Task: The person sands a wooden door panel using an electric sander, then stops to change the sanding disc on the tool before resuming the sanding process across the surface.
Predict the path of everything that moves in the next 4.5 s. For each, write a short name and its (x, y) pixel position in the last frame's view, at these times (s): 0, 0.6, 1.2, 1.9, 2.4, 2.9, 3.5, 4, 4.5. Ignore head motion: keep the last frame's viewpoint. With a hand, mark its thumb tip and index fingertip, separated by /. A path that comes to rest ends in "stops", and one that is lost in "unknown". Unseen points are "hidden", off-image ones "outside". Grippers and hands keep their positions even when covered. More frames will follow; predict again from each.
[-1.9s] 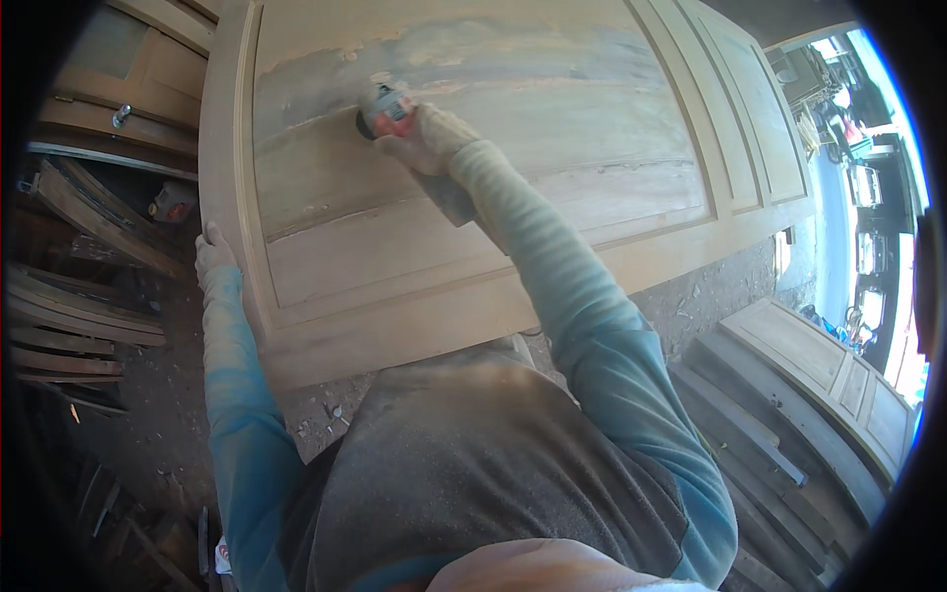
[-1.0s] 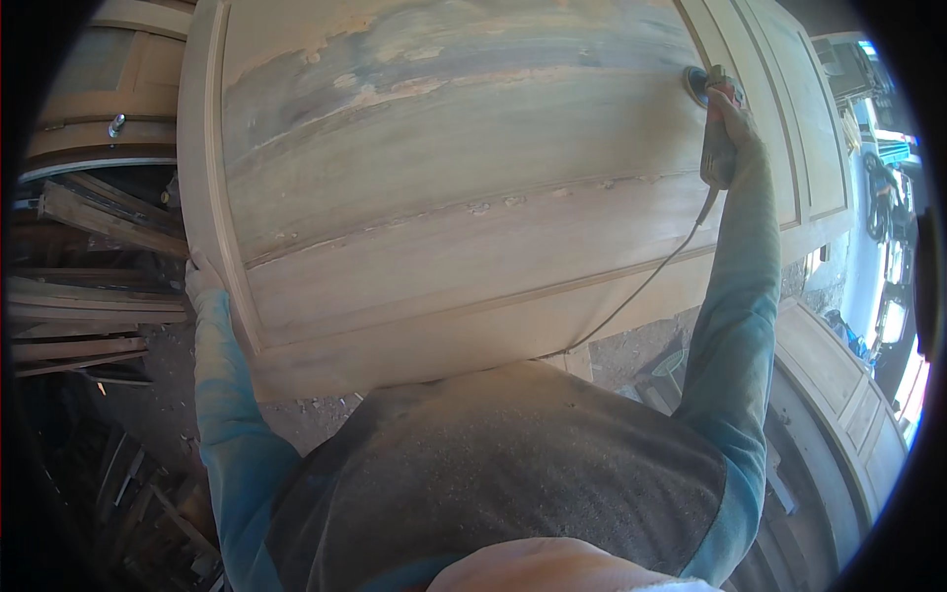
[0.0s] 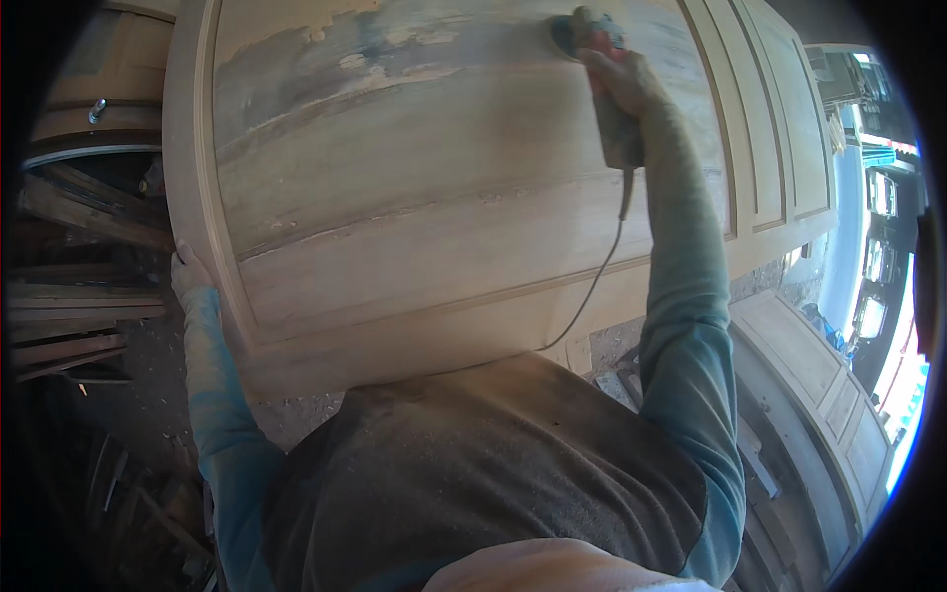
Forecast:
red and black electric sander: (607, 81) (592, 97) (429, 69) (501, 39) (302, 114) (505, 98) (431, 153) (710, 155) (685, 188)
left hand: (179, 239)/(183, 249) (186, 235)/(187, 247) (189, 230)/(192, 237) (189, 235)/(193, 245) (191, 232)/(196, 239) (190, 232)/(194, 236) (195, 226)/(175, 221) (469, 110)/(424, 57) (405, 104)/(366, 60)
right hand: (581, 56)/(594, 71) (567, 75)/(581, 87) (388, 60)/(420, 67) (455, 21)/(485, 26) (264, 110)/(302, 89) (464, 78)/(493, 83) (390, 144)/(432, 145) (702, 126)/(704, 132) (677, 166)/(679, 165)

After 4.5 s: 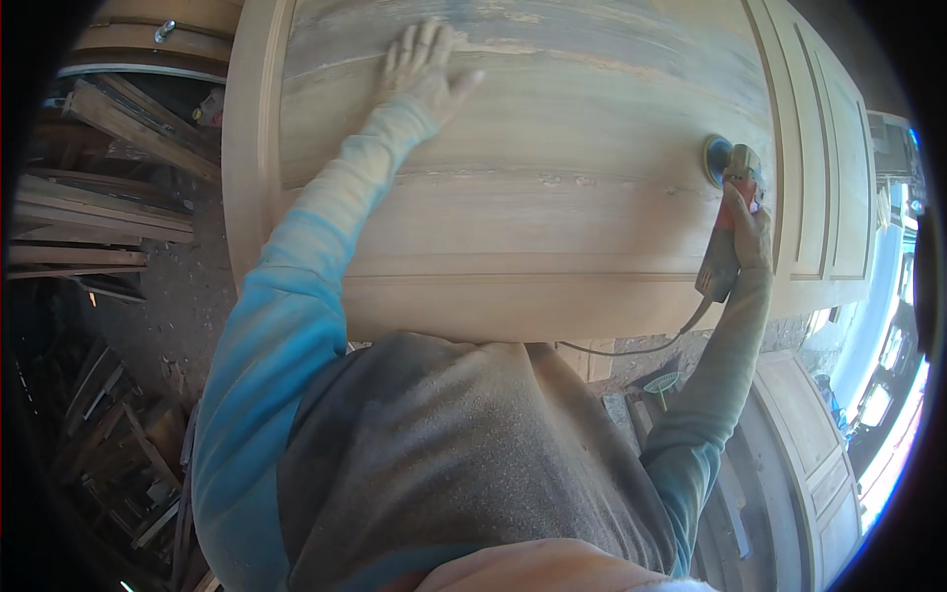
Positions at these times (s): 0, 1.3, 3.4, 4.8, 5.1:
red and black electric sander: (732, 210) (360, 52) (474, 99) (354, 87) (355, 92)
left hand: (474, 74)/(443, 26) (251, 153)/(233, 142) (347, 129)/(328, 81) (329, 77)/(376, 73) (328, 88)/(376, 80)
right hand: (728, 186)/(729, 187) (326, 72)/(356, 60) (433, 103)/(456, 94) (372, 100)/(383, 65) (370, 106)/(383, 75)

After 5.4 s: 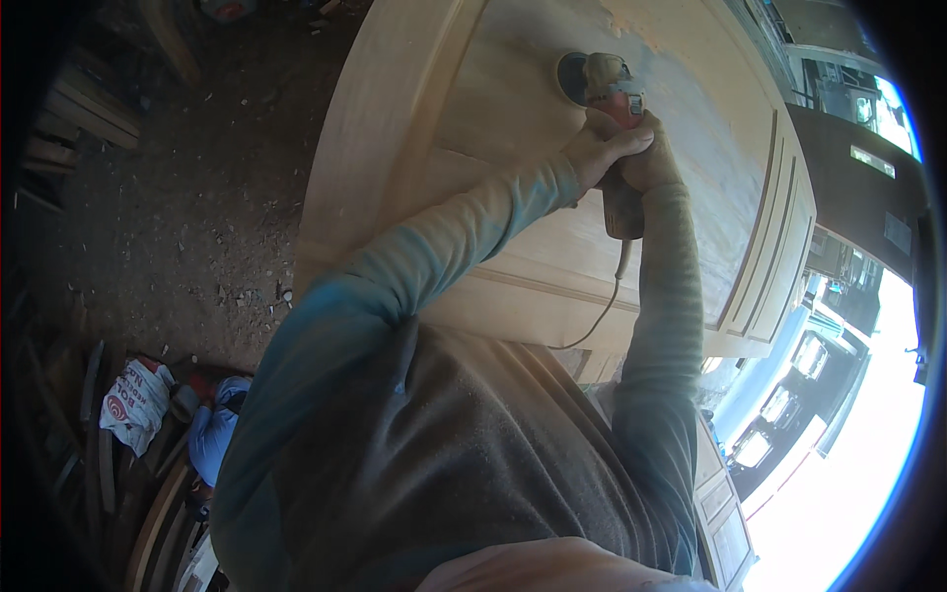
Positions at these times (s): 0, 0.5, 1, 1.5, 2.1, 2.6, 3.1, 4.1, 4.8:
red and black electric sander: (617, 126) (683, 184) (715, 233) (603, 106) (707, 199) (730, 227) (734, 233) (731, 249) (636, 271)
left hand: (649, 133)/(639, 124) (635, 170)/(628, 117) (524, 84)/(499, 25) (435, 44)/outside (378, 25)/(329, 12) (355, 21)/(310, 15) (351, 22)/(304, 23) (358, 18)/(318, 28) (548, 261)/(537, 240)
right hand: (597, 125)/(607, 115) (674, 161)/(673, 169) (716, 211)/(712, 217) (582, 84)/(590, 100) (705, 181)/(701, 186) (734, 213)/(730, 218) (736, 214)/(731, 218) (732, 229)/(725, 230) (675, 278)/(637, 253)

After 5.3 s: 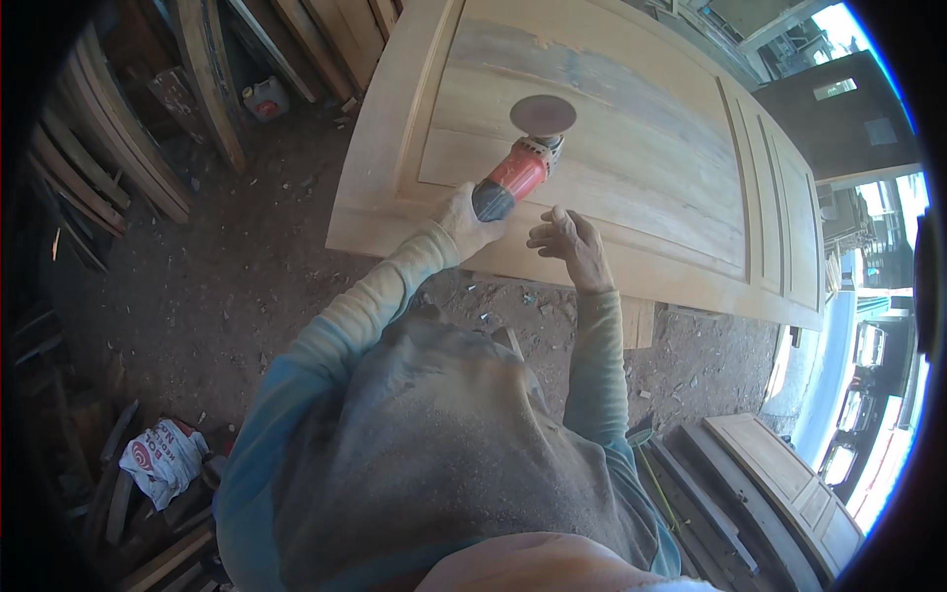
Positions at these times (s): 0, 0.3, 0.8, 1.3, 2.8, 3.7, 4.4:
red and black electric sander: (516, 173) (483, 168) (488, 170) (481, 178) (481, 178) (481, 178) (493, 189)
worn pale sanding disc: (543, 114) (520, 119) (524, 118) (522, 120) (522, 120) (522, 120) (527, 131)
left hand: (502, 228)/(480, 198) (466, 217)/(438, 182) (471, 215)/(441, 187) (410, 208)/(384, 166) (220, 220)/(216, 226) (388, 3)/(396, 2) (487, 133)/(520, 127)
right hand: (559, 210)/(541, 223) (530, 340)/(527, 340) (528, 411)/(523, 420) (491, 382)/(503, 383) (341, 234)/(350, 245) (382, 395)/(378, 393) (487, 166)/(513, 198)

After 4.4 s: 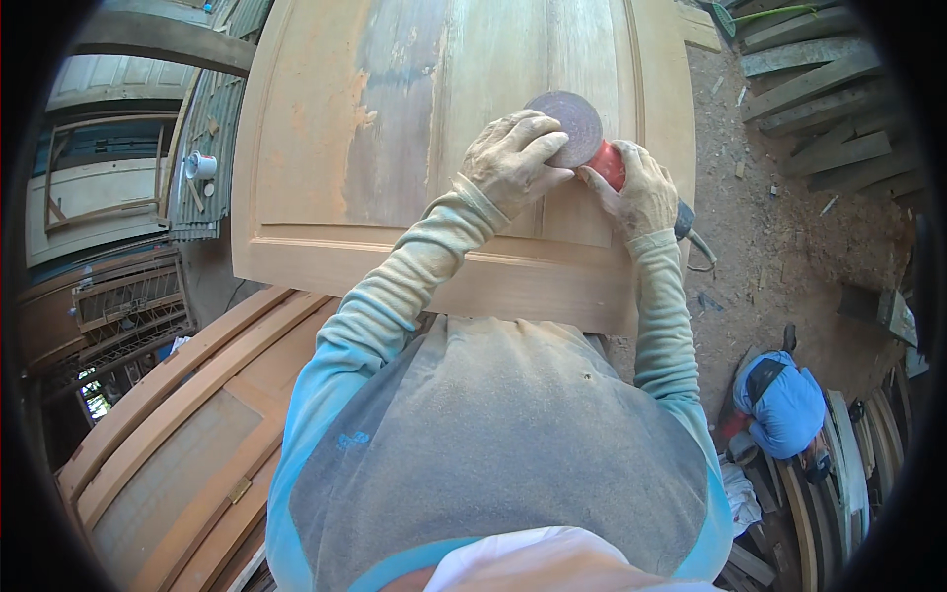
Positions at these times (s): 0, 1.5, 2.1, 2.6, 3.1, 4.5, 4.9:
red and black electric sander: (611, 167) (610, 167) (598, 183) (598, 183) (598, 183) hidden hidden
worn pale sanding disc: (564, 127) (412, 80) (361, 276) (280, 360) (265, 338) (251, 255) (243, 230)
left hand: (564, 176)/(561, 136) (367, 82)/(382, 87) (326, 303)/(332, 287) (275, 375)/(281, 363) (260, 351)/(264, 347) (242, 257)/(245, 258) (234, 234)/(238, 235)
right hand: (585, 174)/(618, 145) (591, 166)/(622, 144) (373, 292)/(357, 268) (273, 362)/(282, 356) (254, 309)/(258, 295) (223, 181)/(229, 165) (312, 196)/(323, 189)

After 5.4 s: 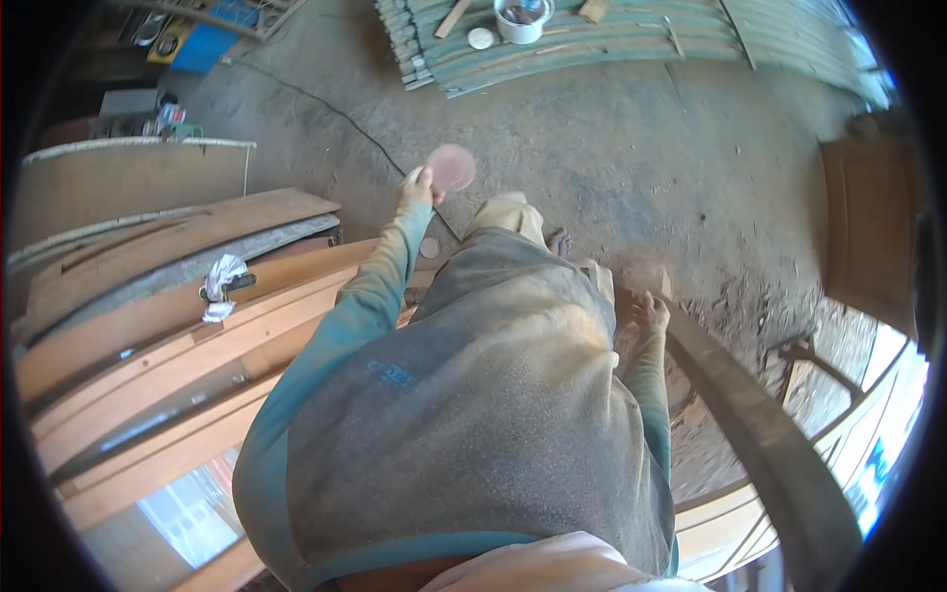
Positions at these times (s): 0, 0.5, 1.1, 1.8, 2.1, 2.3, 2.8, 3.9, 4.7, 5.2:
worn pale sanding disc: (450, 167) (473, 92) (463, 55) (504, 15) (504, 15) hidden hidden hidden hidden hidden
fresh maroon sanding disc: hidden hidden hidden (545, 4) (565, 11) (591, 38) (656, 170) (551, 427) (476, 566) (502, 573)
left hand: (428, 167)/(432, 168) (459, 93)/(461, 97) (449, 53)/(452, 62) (505, 16)/(493, 25) outside/(556, 9) (591, 25)/(587, 29) (659, 154)/(662, 158) (541, 429)/(549, 415) (458, 561)/(483, 567) (489, 577)/(512, 567)
right hand: (643, 292)/(641, 296) (616, 182)/(625, 187) (510, 28)/(519, 27) (556, 3)/(551, 13) (576, 17)/(568, 26) (597, 55)/(599, 60) (653, 177)/(647, 182) (448, 390)/(449, 378) (385, 380)/(383, 370) (425, 492)/(422, 488)

